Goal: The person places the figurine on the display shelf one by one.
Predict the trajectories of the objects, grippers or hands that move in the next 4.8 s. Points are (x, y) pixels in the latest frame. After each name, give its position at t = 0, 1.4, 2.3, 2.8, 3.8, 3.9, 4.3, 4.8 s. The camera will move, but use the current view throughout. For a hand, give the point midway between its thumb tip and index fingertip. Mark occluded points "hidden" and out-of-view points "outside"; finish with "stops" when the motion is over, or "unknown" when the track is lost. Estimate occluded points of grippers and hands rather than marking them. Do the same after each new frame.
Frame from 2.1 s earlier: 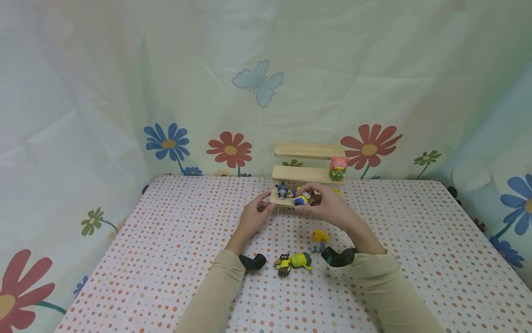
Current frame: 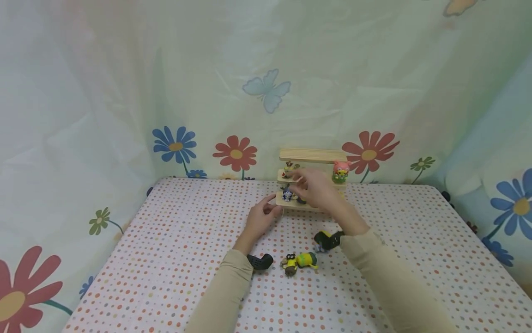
yellow figurine with black mask: (290, 265) (313, 202) (304, 171) stops
yellow-green minion figurine with goggles: (307, 260) (307, 260) (307, 260) (307, 260) (304, 262) (304, 260) (307, 240) (318, 205)
right hand: (299, 187) (316, 205) (315, 169) (314, 171) (313, 269) (314, 269) (314, 242) (325, 207)

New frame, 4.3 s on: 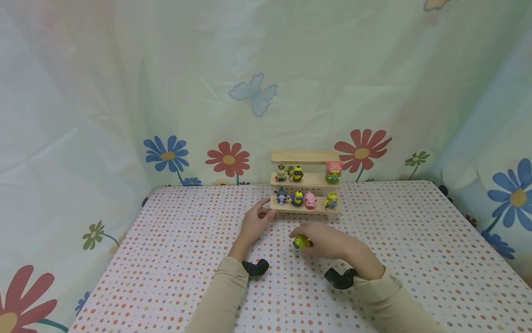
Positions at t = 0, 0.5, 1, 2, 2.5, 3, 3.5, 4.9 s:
yellow-green minion figurine with goggles: (302, 242) (310, 206) (314, 200) (314, 168) (310, 173) stops
right hand: (309, 244) (317, 208) (324, 196) (322, 170) (321, 174) (320, 175) (324, 171) (324, 239)

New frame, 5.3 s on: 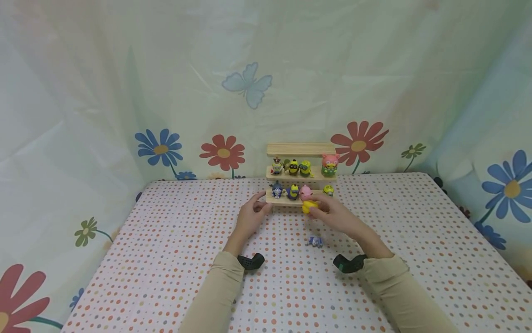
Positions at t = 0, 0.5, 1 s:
yellow toy duck: (309, 207) (305, 168) hidden
right hand: (316, 206) (312, 168) unknown

